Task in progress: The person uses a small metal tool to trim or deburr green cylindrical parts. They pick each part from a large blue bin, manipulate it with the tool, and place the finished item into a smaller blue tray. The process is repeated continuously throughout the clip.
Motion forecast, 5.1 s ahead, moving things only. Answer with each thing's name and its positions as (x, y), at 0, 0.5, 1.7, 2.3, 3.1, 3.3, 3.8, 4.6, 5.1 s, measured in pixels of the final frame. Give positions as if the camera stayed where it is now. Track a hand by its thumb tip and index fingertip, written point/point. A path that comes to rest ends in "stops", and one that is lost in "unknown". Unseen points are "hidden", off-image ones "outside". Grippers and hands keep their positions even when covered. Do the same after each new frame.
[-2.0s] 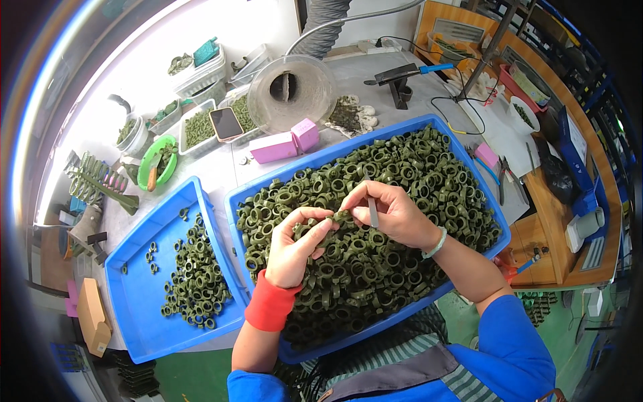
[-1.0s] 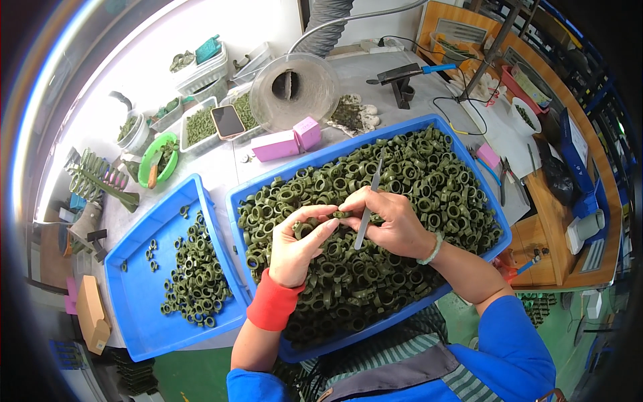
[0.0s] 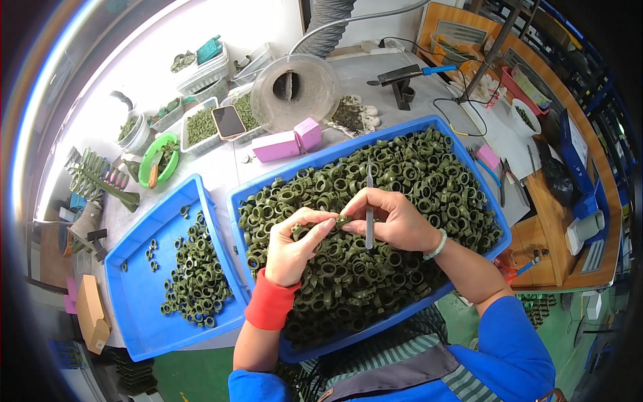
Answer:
left hand: (331, 224)/(333, 219) (335, 227)/(331, 218) (328, 222)/(328, 211) (341, 235)/(342, 223) (331, 226)/(329, 213) (329, 223)/(325, 211) stops
right hand: (349, 230)/(347, 218) (348, 221)/(346, 211) (352, 214)/(346, 212) (354, 232)/(353, 226) (357, 219)/(350, 210) (350, 221)/(344, 209) (346, 216)/(341, 207) (351, 214)/(343, 209) (345, 225)/(344, 212)

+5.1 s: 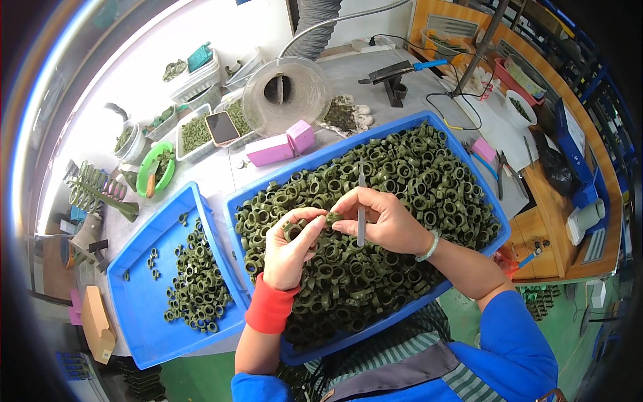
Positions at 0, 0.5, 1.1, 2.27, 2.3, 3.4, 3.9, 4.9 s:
metal scalpel: (362, 204) (363, 204) (362, 207) (361, 207) (360, 207) (366, 206) (349, 216) (355, 208)
left hand: (320, 225)/(321, 215) (323, 226)/(326, 216) (323, 224)/(325, 216) (326, 227)/(324, 214) (327, 228)/(324, 214) (326, 231)/(326, 212) (196, 258)/(185, 243) (222, 217)/(224, 213)
right hand: (339, 227)/(338, 214) (339, 228)/(342, 213) (338, 231)/(340, 217) (340, 219)/(338, 209) (339, 219)/(338, 210) (344, 209)/(335, 204) (355, 223)/(350, 223) (359, 228)/(355, 226)

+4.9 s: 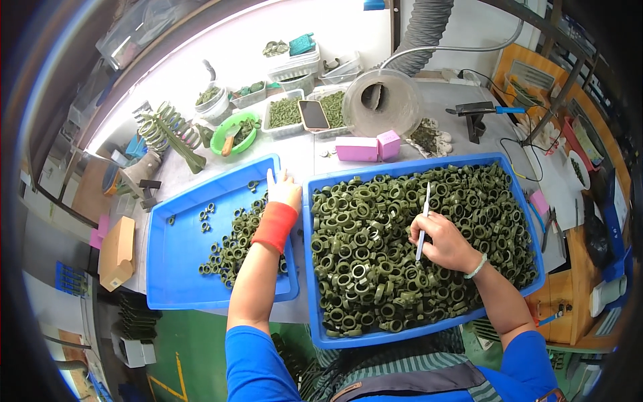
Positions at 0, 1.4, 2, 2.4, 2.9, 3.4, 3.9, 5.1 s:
smaller blue tray: (221, 236) (212, 243) (210, 243) (211, 240) (206, 264) (221, 271) (246, 270) (247, 259)
left hand: (292, 195)/(294, 193) (296, 228)/(300, 216) (292, 223)/(292, 214) (259, 290)/(241, 281) (269, 279)/(254, 283) (273, 275)/(260, 276) (304, 226)/(293, 235) (388, 249)/(375, 213)
right hand: (422, 240)/(419, 237) (415, 244)/(419, 238) (417, 245)/(419, 239) (418, 246)/(420, 240) (416, 246)/(417, 242) (415, 246)/(416, 242) (405, 243)/(412, 230) (409, 236)/(416, 224)

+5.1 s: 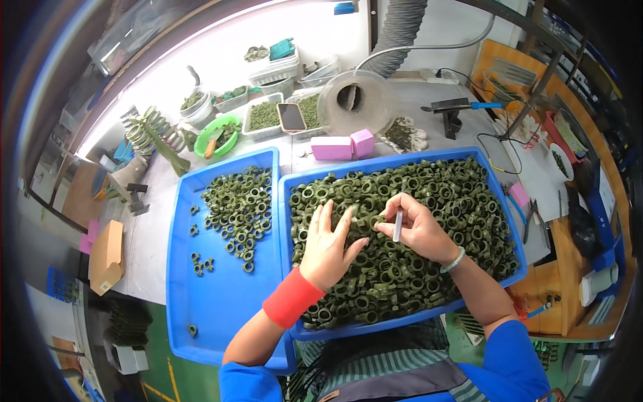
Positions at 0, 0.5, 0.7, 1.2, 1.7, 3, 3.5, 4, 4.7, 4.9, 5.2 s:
metal scalpel: (398, 220) (399, 225) (401, 222) (401, 224) (400, 223) (395, 233) (395, 232) (395, 230) (396, 221) (387, 233) (393, 224)
green plastic ring: (380, 221) (370, 228) (369, 228) (369, 230) (368, 238) (365, 239) (366, 240) (368, 243) (342, 237) (328, 244) hidden
left hand: (362, 242)/(347, 208) (361, 237)/(365, 221) (361, 241)/(362, 224) (358, 242)/(351, 222) (353, 244)/(356, 228) (356, 251)/(355, 237) (355, 253)/(355, 238) (358, 253)/(359, 239) (333, 235)/(338, 224) (321, 230)/(331, 223) (350, 258)/(352, 244)
right hand: (379, 228)/(387, 217) (379, 234)/(380, 224) (380, 233)/(385, 224) (383, 232)/(386, 223) (381, 227)/(376, 221) (375, 241)/(370, 233) (375, 244)/(371, 235) (372, 249)/(373, 238) (380, 242)/(380, 234) (385, 252)/(385, 246) (384, 245)/(387, 239)

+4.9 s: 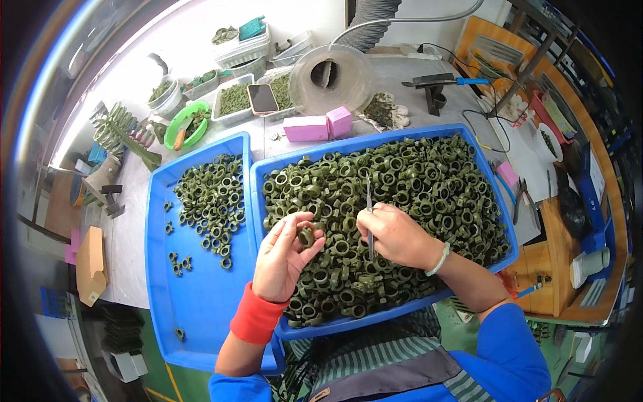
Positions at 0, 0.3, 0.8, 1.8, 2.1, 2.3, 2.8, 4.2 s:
left hand: (297, 221)/(308, 212) (330, 249)/(332, 234) (332, 250)/(337, 240) (320, 243)/(324, 225) (329, 248)/(329, 230) (328, 247)/(328, 230) (323, 248)/(329, 235) (336, 259)/(336, 247)
right hand: (368, 239)/(368, 232) (368, 232)/(370, 226) (356, 237)/(361, 229) (352, 243)/(352, 234) (351, 248)/(351, 236) (350, 248)/(350, 236) (353, 252)/(352, 239) (352, 246)/(344, 243)

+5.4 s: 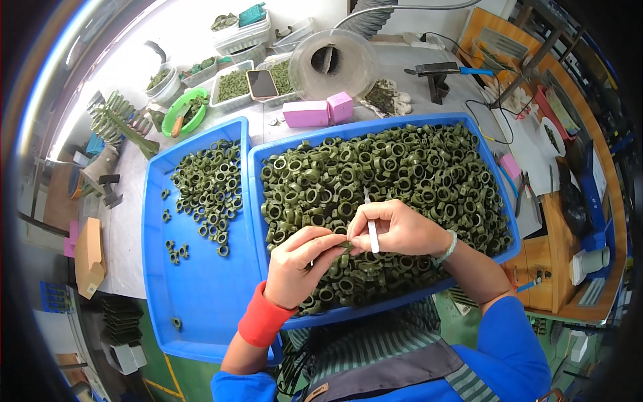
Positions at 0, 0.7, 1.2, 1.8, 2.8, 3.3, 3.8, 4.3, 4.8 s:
metal scalpel: (371, 221) (373, 225) (374, 223) (377, 211) (392, 203) (377, 240) (365, 214) (379, 199) (387, 206)
green plastic ring: (347, 246) (346, 249) (348, 245) (335, 228) (335, 232) (321, 221) (335, 229) (336, 235) (337, 238)
left hand: (338, 252)/(341, 237) (336, 256)/(340, 243) (334, 255)/(339, 243) (326, 242)/(322, 215) (321, 238)/(329, 221) (309, 229)/(313, 209) (330, 238)/(329, 220) (328, 239)/(333, 223) (329, 242)/(337, 232)
right hand: (357, 245)/(354, 240) (358, 244)/(350, 239) (360, 240)/(350, 233) (353, 233)/(358, 225) (379, 202)/(362, 216) (355, 248)/(350, 233) (344, 237)/(343, 223) (377, 191)/(354, 195) (364, 219)/(358, 226)

